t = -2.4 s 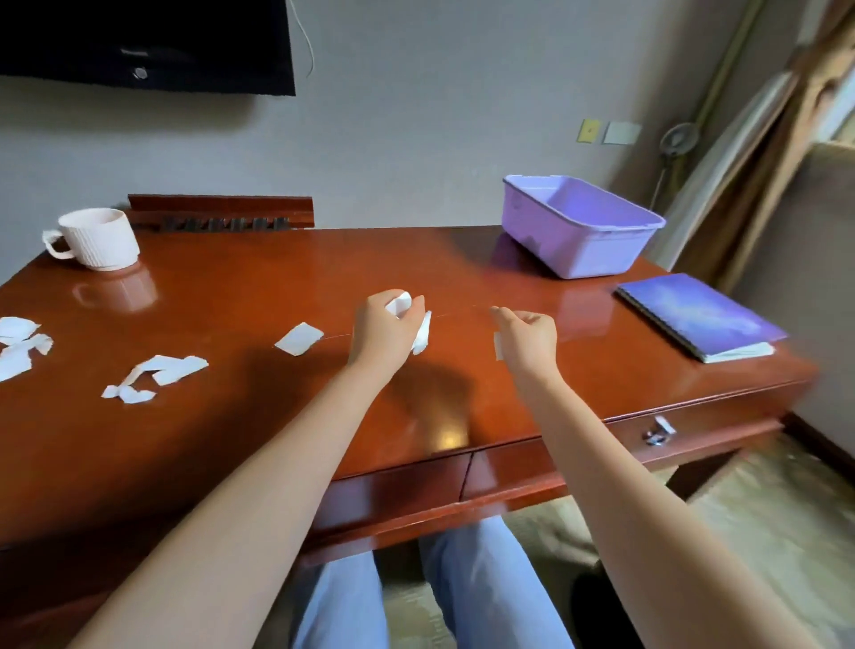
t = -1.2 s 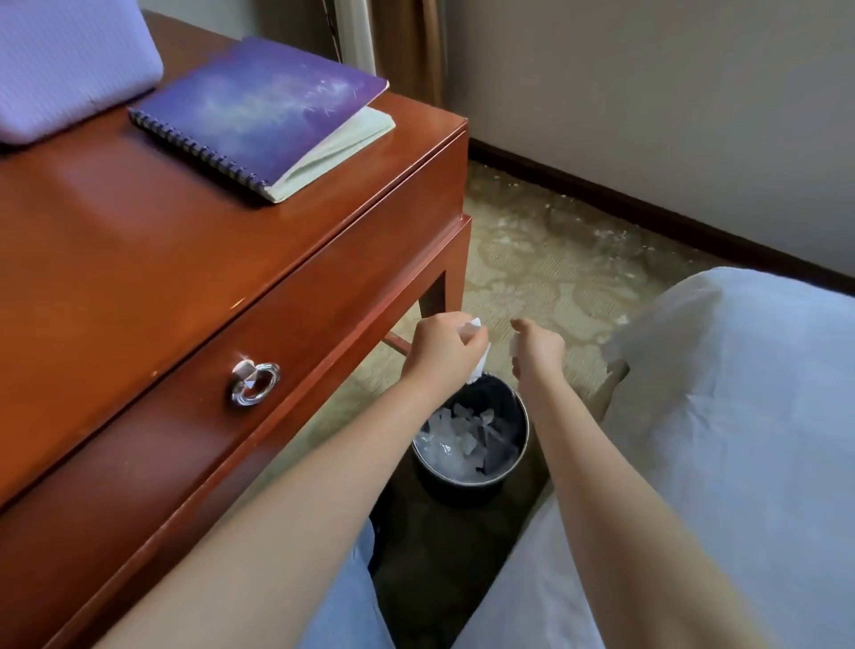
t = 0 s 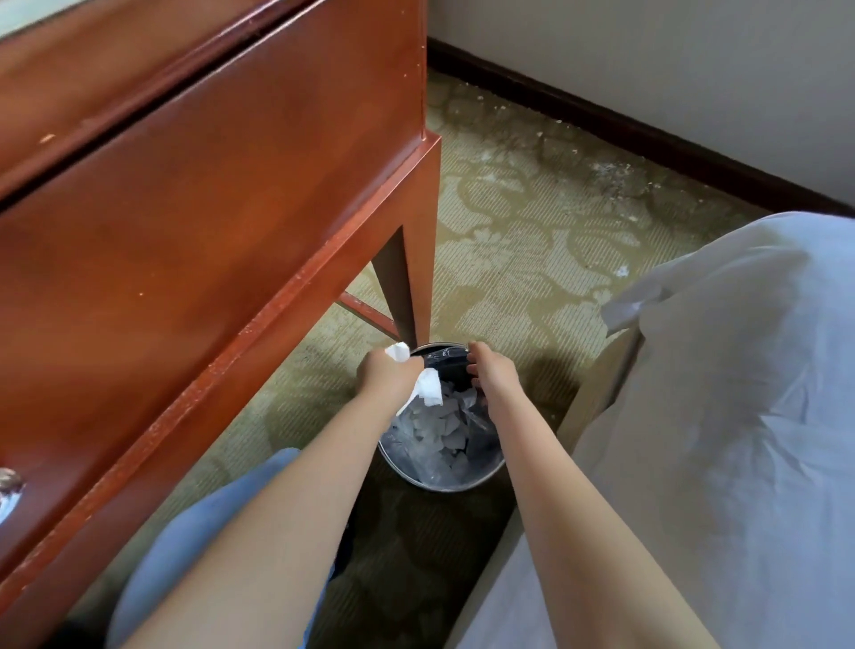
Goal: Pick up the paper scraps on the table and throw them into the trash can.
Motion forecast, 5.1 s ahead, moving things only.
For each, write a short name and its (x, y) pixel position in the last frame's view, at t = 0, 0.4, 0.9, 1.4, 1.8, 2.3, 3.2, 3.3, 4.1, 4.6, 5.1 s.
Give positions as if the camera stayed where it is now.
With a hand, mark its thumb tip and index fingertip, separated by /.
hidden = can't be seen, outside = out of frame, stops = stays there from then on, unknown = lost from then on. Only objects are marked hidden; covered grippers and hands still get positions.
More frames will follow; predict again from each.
bunch of white paper scraps: (418, 377) (406, 381) (430, 395) hidden hidden hidden hidden hidden hidden hidden hidden
left hand: (417, 357)/(408, 359) (411, 368)/(393, 366) (440, 367)/(422, 375) (439, 353)/(426, 356) (418, 353)/(416, 352) unknown
right hand: (470, 344)/(466, 355) (471, 342)/(463, 354) (476, 340)/(469, 349) (462, 350)/(459, 358) (469, 335)/(458, 335) outside unknown

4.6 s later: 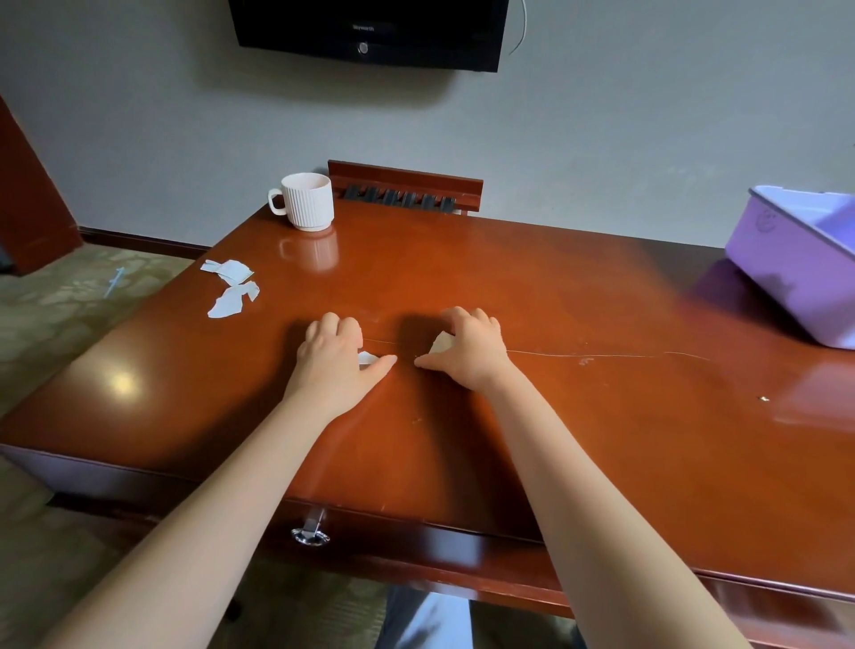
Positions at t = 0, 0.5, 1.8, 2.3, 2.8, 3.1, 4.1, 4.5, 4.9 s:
square white paper scrap: (442, 344) (440, 359) (441, 362) (439, 343) (350, 333) (320, 327) (312, 330) (313, 329) (276, 287)
torn white paper strip: (366, 357) (367, 360) (364, 355) (351, 328) (325, 357) (314, 348) (283, 322) (283, 321) (248, 276)
oblong white paper scrap: (362, 370) (362, 370) (362, 370) (362, 370) (362, 370) (362, 370) (368, 358) (346, 387) (345, 308)
small twisted paper scrap: (329, 396) (329, 396) (329, 396) (329, 396) (329, 396) (329, 396) (329, 396) (314, 408) (314, 309)
left hand: (392, 345)/(358, 337) (387, 341)/(354, 341) (383, 348)/(345, 326) (339, 321)/(346, 311) (325, 317)/(338, 319) (317, 324)/(314, 318) (298, 322)/(287, 301) (299, 320)/(287, 303) (263, 274)/(259, 273)
right hand: (414, 354)/(441, 311) (438, 348)/(444, 332) (423, 374)/(458, 337) (449, 335)/(439, 329) (352, 304)/(346, 296) (379, 306)/(368, 298) (366, 373)/(371, 361) (341, 401)/(345, 393) (344, 320)/(351, 324)

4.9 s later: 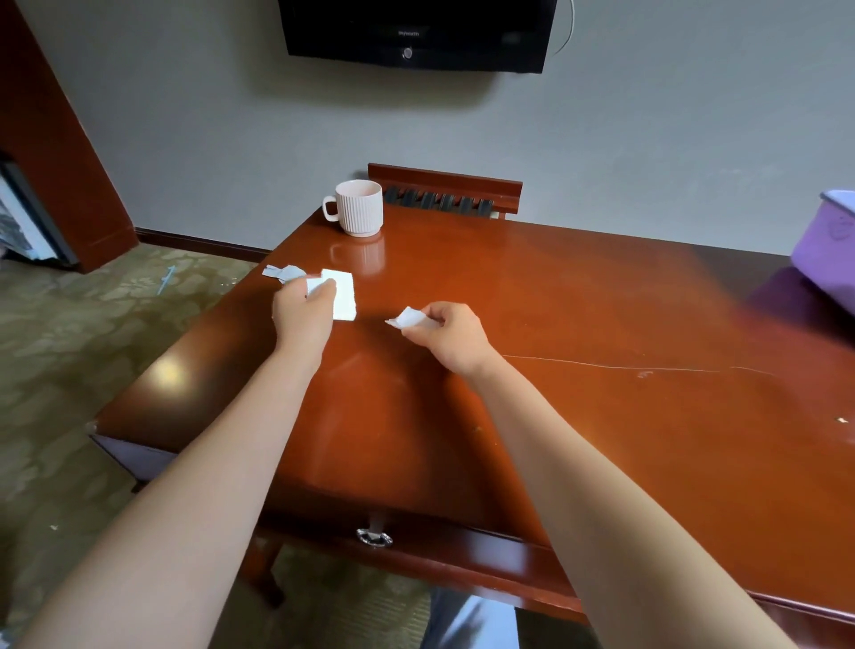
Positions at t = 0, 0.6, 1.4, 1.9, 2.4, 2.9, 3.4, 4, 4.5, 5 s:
square white paper scrap: (338, 294) (361, 306) (434, 350) (425, 357) (383, 329) (386, 332) (457, 336) outside outside outside
oblong white paper scrap: (412, 318) (420, 294) (513, 317) (472, 311) (448, 332) (443, 323) (570, 322) outside outside outside
small twisted paper scrap: (394, 322) (403, 295) hidden hidden hidden hidden hidden hidden hidden hidden
jagged white paper scrap: (283, 273) (328, 272) (457, 323) (455, 328) (447, 320) (434, 309) (571, 301) outside outside outside
left hand: (326, 282)/(321, 280) (354, 281)/(346, 285) (441, 324)/(441, 324) (411, 330)/(410, 329) (371, 304)/(362, 304) (377, 305)/(366, 305) (450, 312)/(445, 309) outside outside outside
right hand: (404, 329)/(410, 332) (411, 305)/(423, 311) (507, 322)/(509, 329) (465, 322)/(480, 326) (444, 322)/(463, 304) (434, 333)/(448, 315) (544, 319)/(563, 321) outside outside outside

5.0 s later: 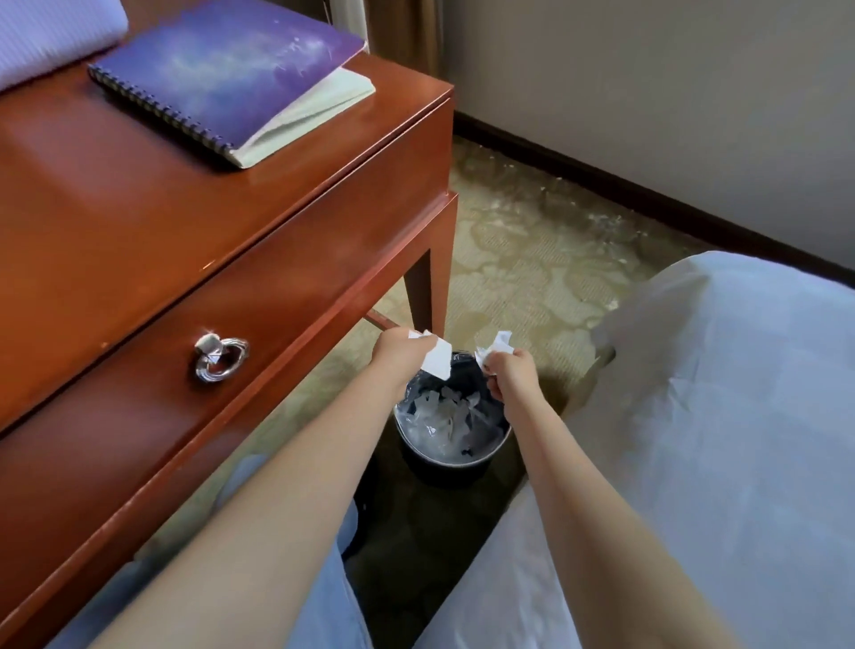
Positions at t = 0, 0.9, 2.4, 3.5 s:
square white paper scrap: (436, 356) (446, 373) hidden hidden
left hand: (434, 337)/(433, 344) (443, 356)/(440, 359) (414, 344)/(409, 343) (418, 341)/(411, 346)
right hand: (491, 369)/(497, 354) (489, 363)/(491, 359) (447, 383)/(431, 356) (440, 365)/(438, 373)

